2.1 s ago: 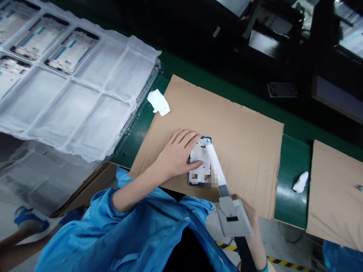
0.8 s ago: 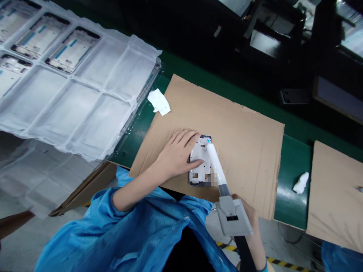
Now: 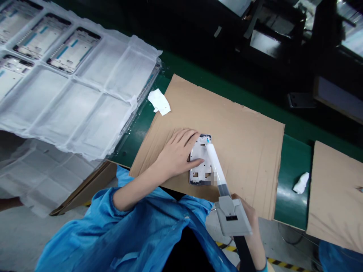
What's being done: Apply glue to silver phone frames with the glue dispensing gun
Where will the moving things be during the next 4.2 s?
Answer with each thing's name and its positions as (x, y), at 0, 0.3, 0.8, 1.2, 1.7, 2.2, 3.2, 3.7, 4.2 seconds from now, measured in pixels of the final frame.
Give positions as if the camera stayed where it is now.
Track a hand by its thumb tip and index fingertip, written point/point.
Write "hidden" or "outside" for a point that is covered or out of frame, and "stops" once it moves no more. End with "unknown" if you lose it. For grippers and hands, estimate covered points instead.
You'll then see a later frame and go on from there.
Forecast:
left hand: (204, 160)/(202, 136) (203, 160)/(202, 135) (203, 160)/(202, 135) (203, 160)/(202, 135) (203, 160)/(202, 135) (203, 161)/(201, 136) (203, 161)/(201, 137) (203, 161)/(201, 136) (198, 153)/(197, 131)

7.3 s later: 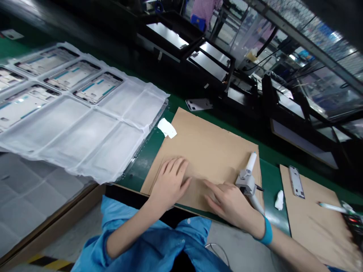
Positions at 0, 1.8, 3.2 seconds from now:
glue dispensing gun: (246, 178) hidden (215, 189)
white wiping cloth: (167, 128) (193, 138) (194, 141)
left hand: (188, 176)/(188, 163) (185, 134)/(186, 136) (192, 145)/(192, 134)

